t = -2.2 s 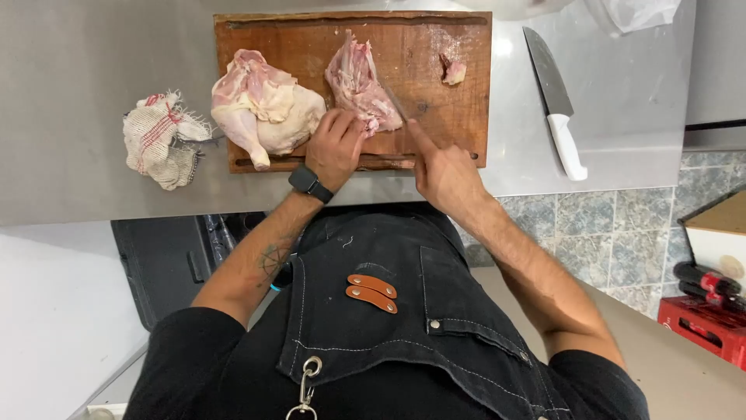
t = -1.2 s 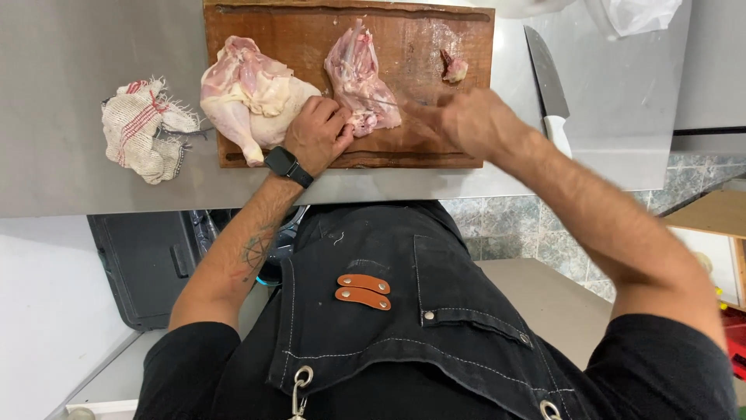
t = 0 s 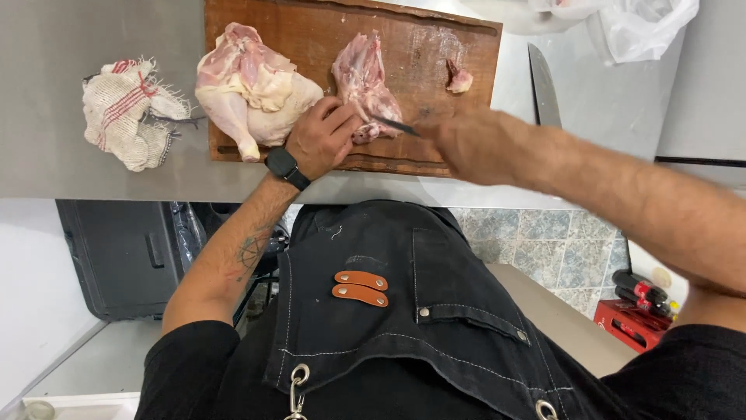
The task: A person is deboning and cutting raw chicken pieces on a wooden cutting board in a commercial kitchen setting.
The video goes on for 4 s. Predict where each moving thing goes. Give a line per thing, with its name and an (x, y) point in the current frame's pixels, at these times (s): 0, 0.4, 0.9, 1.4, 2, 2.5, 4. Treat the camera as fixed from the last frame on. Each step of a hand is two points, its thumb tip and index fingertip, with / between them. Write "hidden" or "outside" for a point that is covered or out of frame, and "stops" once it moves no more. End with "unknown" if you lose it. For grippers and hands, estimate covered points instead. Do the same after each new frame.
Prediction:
skinless bone-in chicken leg: (365, 87) (365, 89) (364, 86) (365, 88) (365, 90) (376, 98) (429, 88)
thin boning knife with dark handle: (414, 132) (395, 139) (370, 127) (379, 143) (401, 143) (463, 162) (478, 149)
left hand: (349, 129)/(356, 121) (352, 129)/(354, 122) (349, 126)/(355, 116) (351, 127)/(355, 113) (352, 132)/(355, 118) (371, 97)/(364, 104) (424, 105)/(416, 79)
right hand: (441, 149)/(437, 146) (435, 178)/(409, 149) (378, 175)/(378, 135) (398, 205)/(384, 161) (419, 175)/(404, 153) (471, 186)/(462, 149) (493, 177)/(487, 163)

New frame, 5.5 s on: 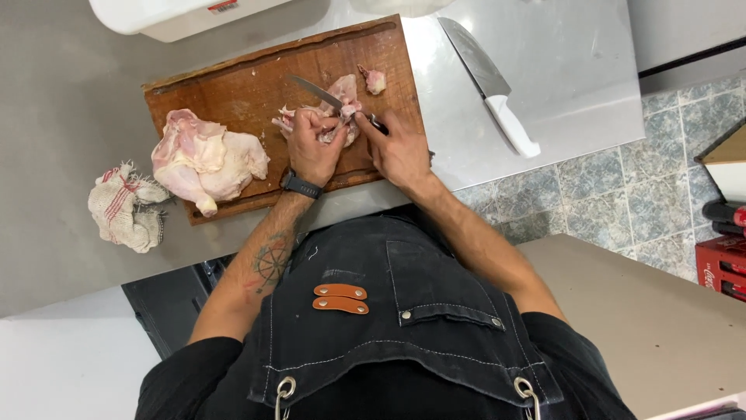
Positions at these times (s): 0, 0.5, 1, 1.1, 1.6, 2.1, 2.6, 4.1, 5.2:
skinless bone-in chicken leg: (336, 112) (337, 109) (342, 113) (340, 117) (335, 121) (334, 125) (326, 136) stops
thin boning knife with dark handle: (356, 113) (381, 121) (408, 116) (399, 141) (363, 176) (406, 181) (375, 169) (375, 171) (367, 153)
left hand: (346, 129)/(321, 125) (346, 128)/(322, 125) (348, 121)/(341, 109) (339, 113)/(330, 110) (323, 114)/(308, 114) (330, 131)/(320, 136) (289, 154)/(288, 151) (305, 151)/(286, 152) (311, 158)/(297, 170)
right hand: (373, 130)/(357, 115) (398, 139)/(391, 131) (416, 134)/(421, 116) (416, 161)/(400, 150) (370, 190)/(359, 155) (418, 204)/(408, 169) (410, 187)/(383, 167) (417, 193)/(381, 172) (409, 167)/(382, 158)

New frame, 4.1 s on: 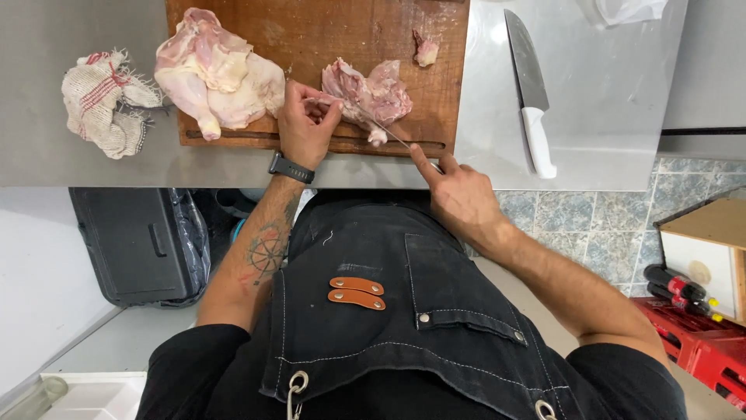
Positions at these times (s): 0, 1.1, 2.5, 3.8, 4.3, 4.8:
skinless bone-in chicken leg: (365, 96) (365, 95) (374, 85) (351, 93) stops
thin boning knife with dark handle: (406, 145) (405, 124) (393, 131) (371, 136) (374, 140) (384, 155)
left hand: (338, 101)/(318, 95) (339, 111)/(320, 119) (352, 71)/(350, 68) (336, 135)/(333, 135) (336, 140)/(329, 131) (339, 142)/(329, 139)
right hand: (441, 180)/(412, 148) (444, 152)/(419, 133) (407, 166)/(395, 126) (389, 166)/(373, 137) (400, 171)/(379, 143) (413, 187)/(391, 159)

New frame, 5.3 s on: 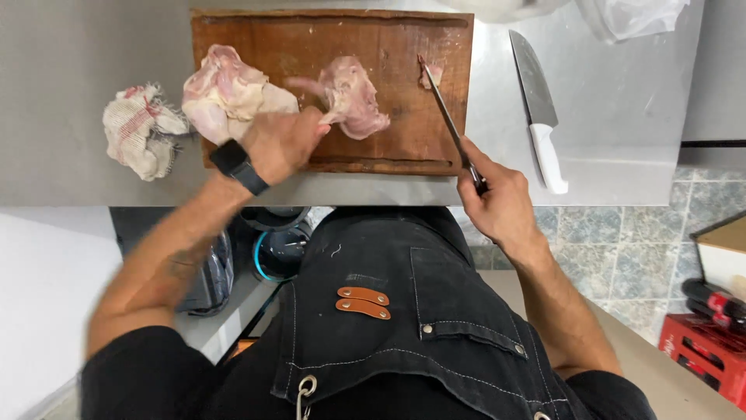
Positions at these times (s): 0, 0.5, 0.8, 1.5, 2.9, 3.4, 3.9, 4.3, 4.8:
skinless bone-in chicken leg: (351, 99) (379, 105) (372, 111) (364, 122) stops
thin boning knife with dark handle: (455, 135) (439, 156) (428, 164) (375, 139) (390, 154) (390, 158) (401, 175) (372, 144) (387, 158)
left hand: (328, 128)/(310, 129) (362, 108)/(350, 85) (378, 70)/(364, 86) (340, 132)/(334, 125) (346, 134)/(341, 136) (346, 134)/(340, 135) (341, 128)/(333, 125) (340, 139)/(342, 139) (333, 136)/(338, 131)
right hand: (467, 178)/(462, 141) (446, 187)/(442, 155) (435, 187)/(430, 154) (391, 166)/(379, 142) (418, 184)/(397, 158) (412, 192)/(397, 165) (419, 203)/(406, 181) (401, 171)/(375, 148) (408, 189)/(393, 160)

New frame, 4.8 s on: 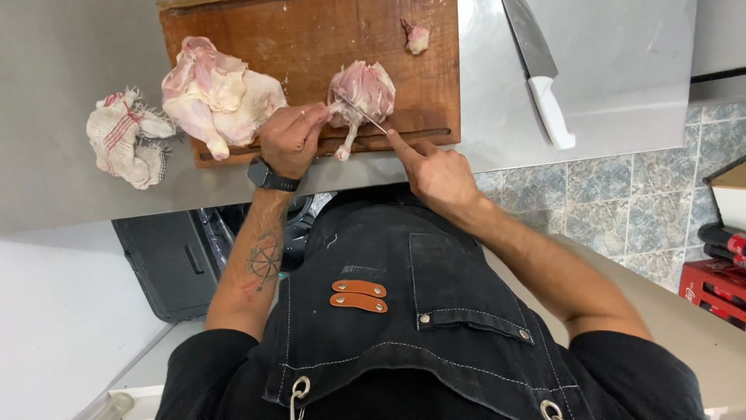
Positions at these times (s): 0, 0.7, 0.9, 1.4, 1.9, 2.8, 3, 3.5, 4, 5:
skinless bone-in chicken leg: (359, 98) (358, 99) (356, 97) (350, 96) (358, 90) (379, 52) (377, 56) (377, 61) (367, 61) (364, 67)
thin boning knife with dark handle: (384, 131) (382, 131) (398, 144) (404, 151) (422, 137) (398, 89) (404, 96) (397, 96) (390, 97) (401, 135)
left hand: (324, 113)/(329, 108) (321, 113)/(319, 110) (317, 113)/(312, 110) (297, 123)/(305, 112) (351, 125)/(340, 132) (376, 104)/(375, 104) (374, 102)/(381, 107) (359, 109)/(373, 109) (351, 114)/(353, 112) (343, 118)/(346, 115)
right hand: (409, 162)/(390, 132) (404, 156)/(386, 132) (421, 168)/(406, 147) (425, 177)/(410, 154) (436, 167)/(429, 143) (424, 122)/(406, 96) (433, 138)/(416, 103) (431, 129)/(407, 101) (424, 135)/(401, 100) (427, 174)/(409, 142)

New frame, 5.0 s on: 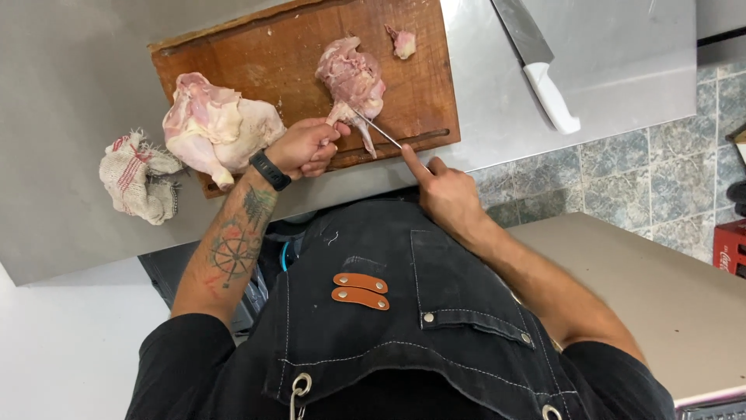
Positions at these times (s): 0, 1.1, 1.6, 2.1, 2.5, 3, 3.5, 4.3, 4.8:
skinless bone-in chicken leg: (351, 83) (348, 88) (321, 46) (341, 67) (340, 70) stops
thin boning knife with dark handle: (396, 144) (400, 138) (432, 100) (383, 97) (379, 99) (393, 108) (402, 117) (378, 108) (374, 93)
left hand: (337, 136)/(340, 131) (329, 141)/(323, 130) (340, 111)/(314, 87) (335, 110)/(313, 117) (316, 104)/(296, 117) (325, 104)/(308, 110) (316, 103)/(297, 107) (310, 101)/(297, 108) (303, 113)/(298, 117)
right hand: (427, 179)/(406, 150) (433, 164)/(407, 137) (449, 133)/(439, 98) (419, 123)/(393, 96) (422, 117)/(389, 96) (430, 124)/(401, 109) (441, 135)/(409, 117) (419, 133)/(385, 105) (423, 106)/(383, 93)

